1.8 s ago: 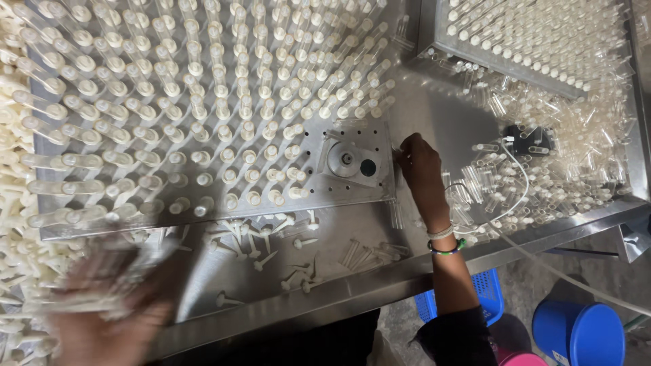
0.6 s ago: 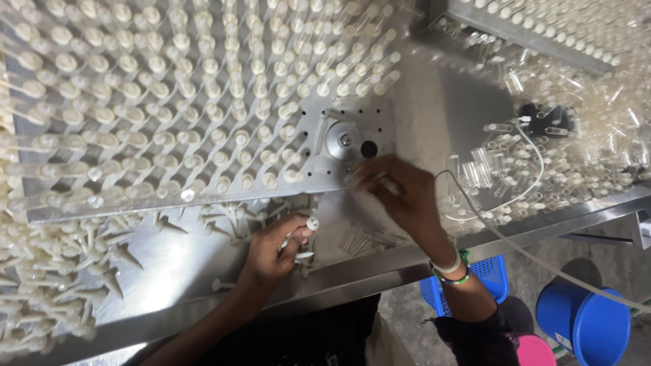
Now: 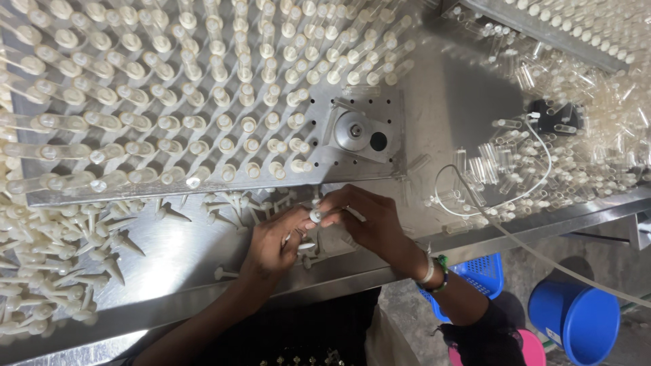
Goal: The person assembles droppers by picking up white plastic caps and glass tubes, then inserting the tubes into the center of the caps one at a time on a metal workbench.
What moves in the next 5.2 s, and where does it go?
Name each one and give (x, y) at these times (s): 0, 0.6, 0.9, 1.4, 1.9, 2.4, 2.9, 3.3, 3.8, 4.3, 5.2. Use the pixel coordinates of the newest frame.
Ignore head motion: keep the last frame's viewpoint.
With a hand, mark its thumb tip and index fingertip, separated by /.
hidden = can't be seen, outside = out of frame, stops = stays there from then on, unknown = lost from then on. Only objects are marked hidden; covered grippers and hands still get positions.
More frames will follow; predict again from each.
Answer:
handful of white plastic caps: (302, 242) (300, 238) (287, 231) (292, 233) (292, 229) (297, 233) (295, 232) (295, 230) (296, 229) (294, 228) (292, 241)
clear glass tube: (341, 208) (325, 98) (322, 101) (322, 101) (322, 101) (322, 101) (322, 101) (322, 101) hidden hidden hidden
white plastic cap: (315, 216) (319, 100) (314, 103) (314, 103) (314, 103) (314, 103) (314, 103) (314, 103) hidden hidden hidden
clear glass tube: hidden hidden hidden (435, 157) (393, 145) (361, 204) (331, 214) (323, 132) (326, 122) stops
white plastic cap: hidden hidden hidden hidden (305, 218) (316, 221) (318, 220) (317, 127) stops
clear glass tube: hidden hidden hidden hidden hidden hidden hidden hidden hidden (419, 174) (380, 145)
left hand: (299, 229)/(311, 222) (314, 226)/(319, 218) (288, 204)/(303, 207) (302, 214)/(313, 207) (312, 226)/(315, 210) (305, 236)/(315, 220) (311, 231)/(317, 218) (304, 217)/(313, 213) (304, 213)/(315, 213) (300, 212)/(312, 212) (311, 232)/(315, 239)
right hand: (332, 214)/(326, 206) (324, 104)/(318, 91) (413, 121)/(407, 112) (426, 153)/(439, 132) (393, 149)/(396, 135) (344, 215)/(343, 204) (329, 219)/(325, 206) (326, 138)/(321, 123) (347, 154)/(337, 127) (412, 181)/(422, 166) (380, 153)/(382, 140)

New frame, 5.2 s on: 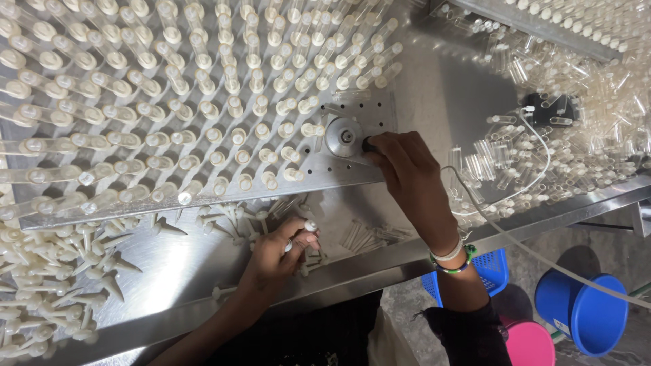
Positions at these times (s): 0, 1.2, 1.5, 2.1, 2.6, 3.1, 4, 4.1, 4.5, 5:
handful of white plastic caps: (290, 245) (296, 238) (296, 234) (296, 233) (296, 242) (295, 238) hidden hidden hidden hidden
clear glass tube: (372, 146) (315, 151) (319, 153) (319, 153) (319, 153) (319, 153) (319, 153) (319, 153) hidden hidden
white plastic cap: (309, 226) (311, 153) (311, 149) (311, 149) (311, 149) (311, 149) (311, 149) (311, 149) hidden hidden
clear glass tube: hidden hidden hidden (433, 148) (403, 144) (385, 146) (324, 229) (328, 232) (349, 194) (328, 193)
white plastic cap: hidden hidden hidden (301, 220) (302, 220) (301, 219) (315, 233) (316, 238) (340, 195) (321, 197)
left hand: (309, 236)/(312, 242) (305, 228)/(311, 221) (302, 228)/(310, 215) (310, 229)/(316, 219) (295, 218)/(314, 217) (308, 226)/(314, 212) (303, 250)/(316, 230) (299, 253)/(317, 233) (270, 235)/(270, 213) (311, 254)/(322, 234)
right hand: (373, 155)/(374, 142) (332, 174)/(308, 149) (412, 155)/(411, 143) (426, 150)/(443, 132) (404, 147)/(419, 149) (390, 155)/(393, 143) (346, 224)/(332, 223) (339, 224)/(333, 222) (372, 189)/(360, 184) (357, 165)/(350, 145)

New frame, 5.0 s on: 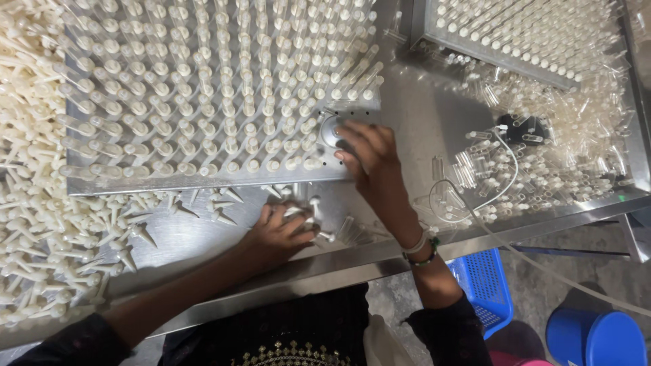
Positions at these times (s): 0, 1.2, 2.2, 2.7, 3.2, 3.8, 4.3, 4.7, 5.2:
metal fixture with round disc and green pad: (339, 132) (291, 246) (310, 228) stops
handful of white plastic caps: (297, 216) (177, 228) (210, 256) (283, 274) (289, 275) (286, 274) (239, 240) (225, 238) (237, 254)
clear glass tube: hidden (336, 144) (330, 178) (327, 233) (315, 248) (335, 232) (333, 100) hidden hidden
white plastic cap: hidden hidden hidden (295, 250) (301, 254) (311, 231) (328, 104) hidden hidden
left hand: (307, 248)/(317, 227) (161, 210)/(173, 200) (197, 224)/(217, 216) (281, 246)/(302, 248) (291, 244)/(306, 258) (293, 244)/(297, 255) (231, 214)/(250, 211) (214, 211)/(234, 206) (221, 217)/(245, 220)
right hand: (345, 152)/(339, 134) (286, 266)/(290, 228) (329, 183)/(327, 168) (337, 246)/(327, 231) (310, 257)/(315, 242) (331, 235)/(332, 227) (337, 108)/(326, 94) (373, 241)/(357, 231) (373, 227)/(378, 214)

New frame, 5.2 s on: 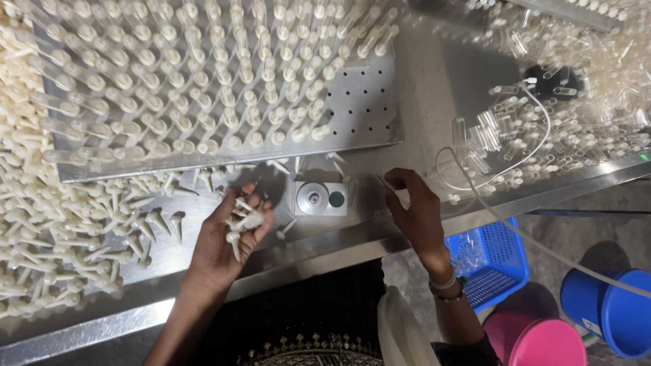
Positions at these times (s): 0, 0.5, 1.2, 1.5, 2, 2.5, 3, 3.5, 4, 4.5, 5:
handful of white plastic caps: (244, 224) (254, 225) (277, 229) (276, 220) (285, 224) (261, 225) (241, 195) (237, 206) (234, 235) (237, 217) (292, 234)
clear glass tube: (384, 183) (336, 193) (337, 195) (328, 193) (301, 215) (382, 128) (344, 74) hidden hidden hidden hidden
white plastic cap: hidden hidden hidden (282, 212) (295, 220) (363, 127) (339, 78) (336, 88) hidden hidden hidden
clear glass tube: hidden hidden hidden hidden hidden hidden hidden hidden hidden (373, 200) (333, 202)
left hand: (224, 186)/(250, 188) (241, 184)/(271, 197) (286, 214)/(293, 199) (294, 224)/(294, 188) (281, 223)/(284, 174) (274, 207)/(276, 197) (256, 194)/(252, 174) (252, 203)/(251, 181) (231, 206)/(246, 190) (210, 191)/(231, 185) (311, 232)/(310, 225)
right hand: (387, 190)/(392, 176) (343, 206)/(337, 193) (338, 202)/(339, 190) (331, 202)/(329, 190) (318, 217)/(293, 209) (385, 132)/(384, 121) (367, 90)/(346, 67) (364, 74)/(353, 55) (407, 184)/(404, 165) (374, 205)/(382, 191) (342, 212)/(335, 198)

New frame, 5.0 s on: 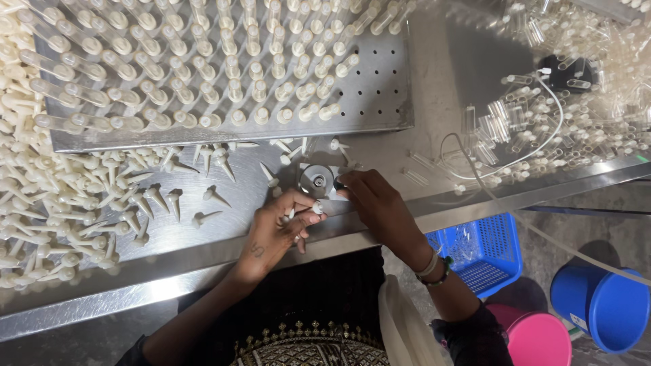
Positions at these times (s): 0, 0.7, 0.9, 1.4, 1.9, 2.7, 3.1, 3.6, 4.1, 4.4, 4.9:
clear glass tube: (339, 184) (362, 155) (393, 104) (368, 103) (358, 77) stops
white plastic cap: (317, 207) (344, 155) (376, 105) (359, 106) (348, 83) stops
clear glass tube: hidden hidden hidden hidden (410, 167) (351, 178) (348, 180) (349, 183) (352, 178) (330, 192) (328, 195)
white plastic cap: hidden hidden hidden hidden hidden hidden (263, 170) (255, 190) (283, 192) (311, 198) (313, 196)
left hand: (314, 215)/(312, 207) (292, 207)/(297, 186) (200, 209)/(166, 178) (204, 198)/(202, 178) (234, 193)/(240, 177) (268, 196)/(292, 177) (265, 182)/(256, 170) (271, 194)/(269, 184) (293, 195)/(298, 185) (296, 191)/(303, 191) (303, 197)/(305, 192)
right hand: (347, 196)/(341, 181) (366, 165)/(363, 156) (385, 116)/(384, 104) (367, 108)/(354, 91) (421, 172)/(412, 155) (352, 182)/(354, 170) (348, 187)/(348, 173) (355, 191)/(349, 175) (350, 182)/(353, 167) (335, 192)/(335, 178) (333, 192)/(328, 180)

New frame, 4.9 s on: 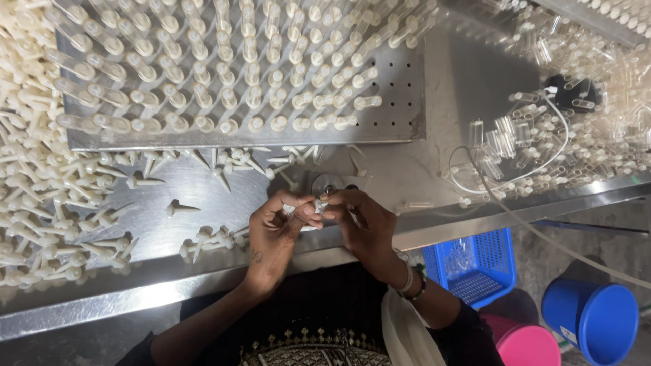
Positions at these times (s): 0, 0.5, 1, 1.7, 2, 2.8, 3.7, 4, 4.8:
clear glass tube: (334, 207) (384, 133) (370, 122) stops
white plastic cap: (318, 207) (370, 129) (360, 125) stops
clear glass tube: hidden hidden (511, 128) (353, 198) (353, 199) (388, 168) (438, 55) (423, 36) (423, 36)
white plastic cap: hidden hidden (256, 195) (298, 200) (324, 219) (367, 161) (430, 58) (412, 45) (412, 45)
white plastic cap: hidden hidden hidden hidden hidden hidden (279, 194) (244, 181) (316, 206)
left hand: (311, 211)/(313, 206) (311, 244)/(302, 193) (265, 200)/(264, 181) (298, 209)/(301, 197) (319, 221)/(331, 230) (301, 198)/(309, 174) (283, 200)/(283, 187) (247, 186)/(257, 176) (298, 206)/(309, 203)
right hand: (340, 207)/(336, 195) (394, 137)/(393, 127) (495, 134)/(499, 118) (361, 208)/(356, 194) (360, 205)/(355, 189) (386, 175)/(387, 166) (432, 51)/(448, 28) (434, 135)/(430, 123) (372, 208)/(374, 196)

